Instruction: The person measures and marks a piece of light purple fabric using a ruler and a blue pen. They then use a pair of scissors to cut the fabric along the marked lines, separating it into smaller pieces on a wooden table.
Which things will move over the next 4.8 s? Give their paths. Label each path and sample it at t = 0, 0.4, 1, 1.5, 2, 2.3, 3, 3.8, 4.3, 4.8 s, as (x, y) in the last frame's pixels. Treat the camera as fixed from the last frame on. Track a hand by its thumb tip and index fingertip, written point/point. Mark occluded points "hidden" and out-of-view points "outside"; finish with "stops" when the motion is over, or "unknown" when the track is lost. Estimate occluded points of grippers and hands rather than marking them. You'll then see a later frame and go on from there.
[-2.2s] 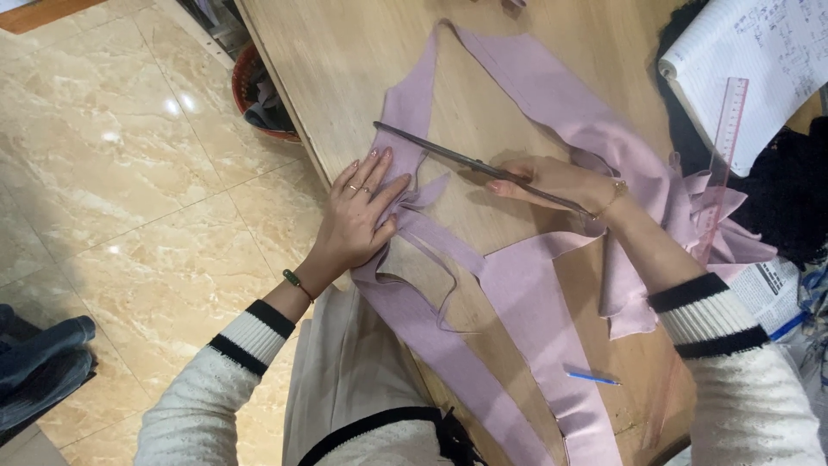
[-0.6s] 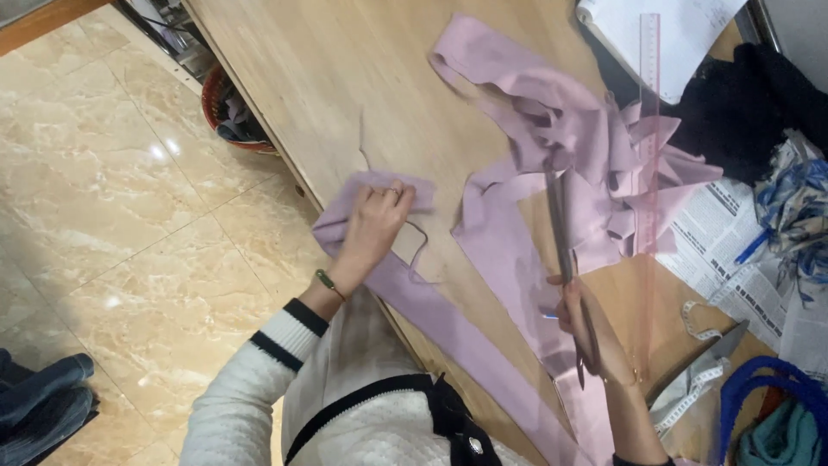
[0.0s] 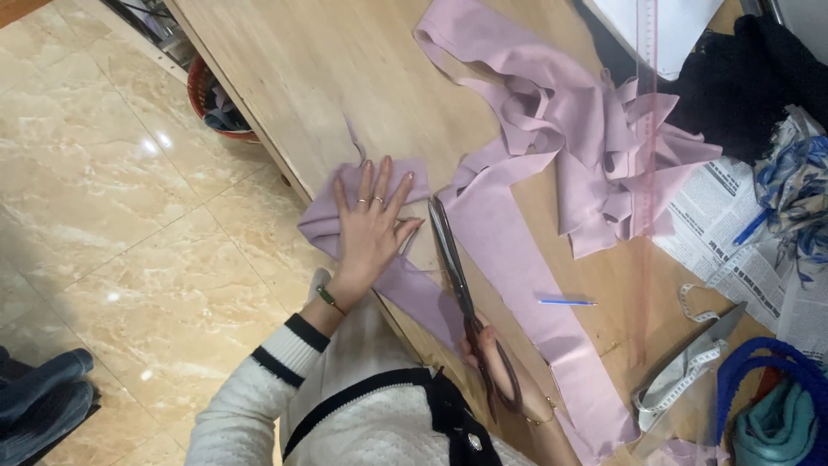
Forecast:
large dark tailor's scissors: (467, 304) (449, 281) (443, 258) (442, 255) (439, 248) (439, 248) (566, 207) (578, 194) stops
long folded light purple fabric strip: (411, 287) (405, 285) (405, 285) (405, 285) (405, 285) (405, 285) (429, 298) (677, 317) (787, 251) (674, 236)
left hand: (424, 220)/(413, 172) (420, 206)/(406, 164) (426, 208)/(406, 161) (424, 207)/(406, 161) (424, 206)/(406, 160) (423, 206)/(407, 161) (439, 321)/(453, 291) (695, 346)/(747, 297) (561, 266)/(571, 254) (406, 113)/(422, 126)
right hand: (479, 322)/(465, 342) (454, 303)/(438, 291) (438, 274)/(439, 251) (445, 272)/(429, 272) (440, 264)/(429, 269) (434, 256)/(433, 276) (553, 252)/(576, 242) (664, 336)/(670, 316) unknown

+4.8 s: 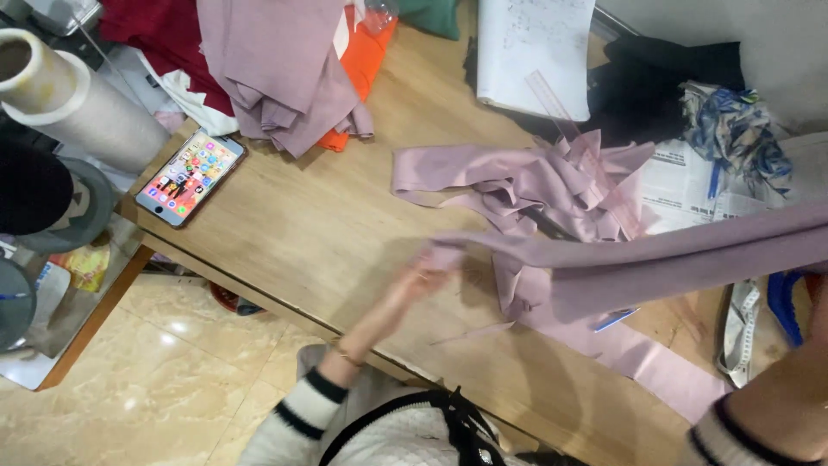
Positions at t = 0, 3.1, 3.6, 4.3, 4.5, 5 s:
blue pen: (615, 318) (615, 318) (615, 318) (628, 319) (631, 319) (660, 285)
large irregular light purple fabric piece: (498, 171) (504, 165) (542, 123) (448, 258) (442, 245) (436, 246)
left hand: (426, 262)/(438, 260) (471, 129)/(459, 102) (444, 82)/(442, 50) (477, 211)/(476, 165) (441, 268)/(431, 226) (385, 253)/(357, 223)

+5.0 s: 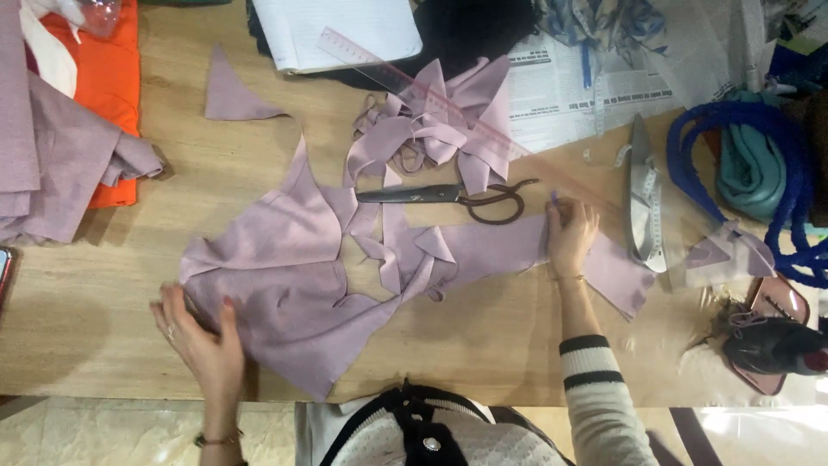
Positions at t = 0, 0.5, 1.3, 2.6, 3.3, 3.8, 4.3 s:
blue pen: (555, 201) hidden hidden (693, 261) (525, 327) (542, 285) (543, 273)
large irregular light purple fabric piece: (285, 272) (293, 271) (352, 261) (319, 170) (322, 263) (320, 251) (316, 249)
bunch of light purple fabric scraps: (440, 119) (440, 119) (460, 111) hidden (459, 125) stops
left hand: (229, 304)/(178, 286) (245, 237)/(229, 233) (385, 262)/(384, 250) outside (162, 359)/(170, 351) (161, 306)/(153, 308) (153, 301)/(144, 306)
right hand: (551, 205)/(561, 202) (453, 211)/(462, 194) (393, 262)/(396, 217) (693, 241)/(689, 227) (527, 337)/(508, 316) (516, 285)/(526, 298) (521, 272)/(525, 279)

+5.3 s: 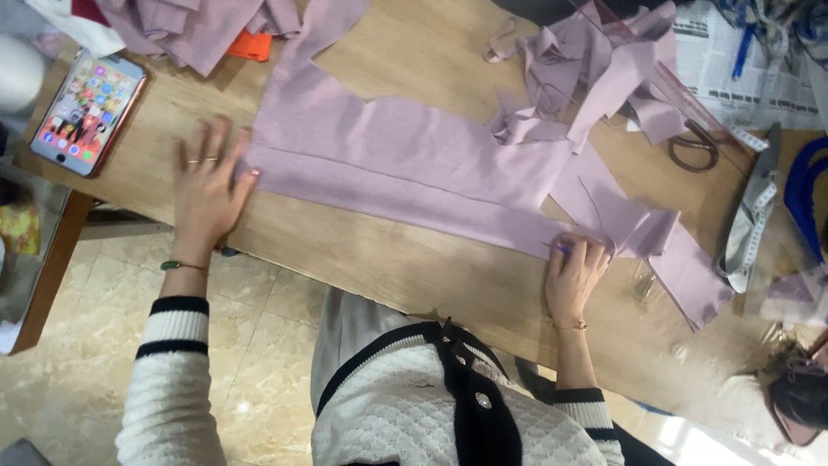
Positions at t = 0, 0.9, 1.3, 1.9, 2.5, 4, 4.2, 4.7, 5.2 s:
blue pen: (567, 249) (583, 234) (578, 236) (580, 266) hidden (493, 241) (455, 234) (365, 224) (402, 242)
long clear pink ruler: (673, 84) (673, 84) (673, 84) (673, 84) (678, 98) (130, 298) (170, 260) (221, 273) (230, 257)
left hand: (263, 173)/(252, 133) (251, 141)/(243, 148) (277, 158)/(264, 133) (298, 178)/(283, 139) (342, 251)/(302, 227) (35, 241)/(28, 222) (154, 248)/(129, 224) (232, 283)/(224, 261) (232, 280)/(224, 258)
right hand: (558, 246)/(563, 242) (565, 230)/(569, 229) (567, 227)/(576, 218) (581, 250)/(585, 239) (669, 143)/(705, 105) (476, 239)/(462, 227) (459, 216)/(425, 222) (371, 224)/(360, 220) (411, 246)/(394, 240)

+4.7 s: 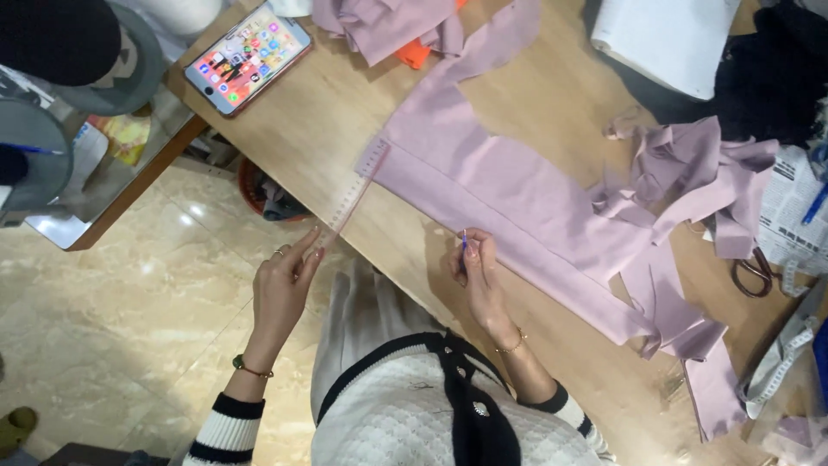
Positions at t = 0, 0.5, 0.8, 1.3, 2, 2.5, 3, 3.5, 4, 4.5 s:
blue pen: (464, 243) (490, 271) (481, 268) (488, 286) (592, 384) (588, 381) (598, 390) hidden hidden hidden
long clear pink ruler: (317, 242) (326, 230) (323, 236) (331, 224) (543, 302) (548, 301) (537, 296) (524, 326) (528, 331) (523, 324)
left hand: (321, 254)/(320, 231) (323, 251)/(320, 228) (321, 250)/(318, 230) (323, 254)/(320, 231) (531, 320)/(549, 304) (539, 318)/(556, 302) (524, 320)/(545, 297) (506, 342)/(537, 327) (512, 343)/(539, 330) (505, 335)/(532, 322)
right hand: (474, 246)/(458, 237) (500, 277)/(482, 266) (494, 285)/(496, 271) (494, 296)/(481, 279) (577, 377)/(578, 368) (577, 370)/(577, 371) (586, 390)/(586, 374) outside outside outside

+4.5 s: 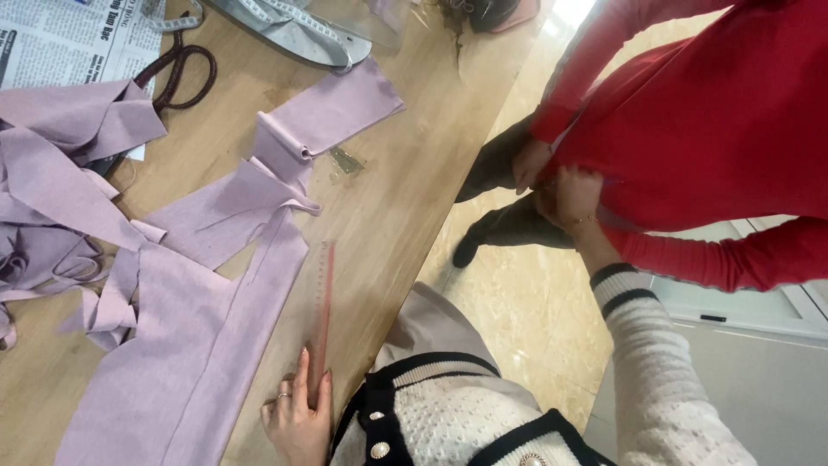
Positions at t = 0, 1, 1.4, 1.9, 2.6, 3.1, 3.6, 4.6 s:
blue pen: hidden (614, 178) (616, 193) (547, 232) hidden hidden hidden outside
long clear pink ruler: (317, 334) (314, 334) (316, 332) (315, 335) (301, 409) (313, 406) outside outside
wide light purple fabric strip: (269, 179) (269, 179) (269, 179) (269, 179) (272, 167) (268, 101) (227, 182) (212, 258)
left hand: (327, 372)/(304, 355) (324, 371)/(301, 354) (325, 371)/(301, 354) (329, 372)/(304, 352) (328, 433)/(295, 429) (345, 427)/(311, 429) outside outside
right hand: (559, 176)/(563, 182) (564, 186)/(564, 190) (555, 203)/(568, 204) (484, 237)/(485, 221) (317, 174)/(299, 167) (312, 92)/(284, 81) (249, 175)/(226, 165) outside

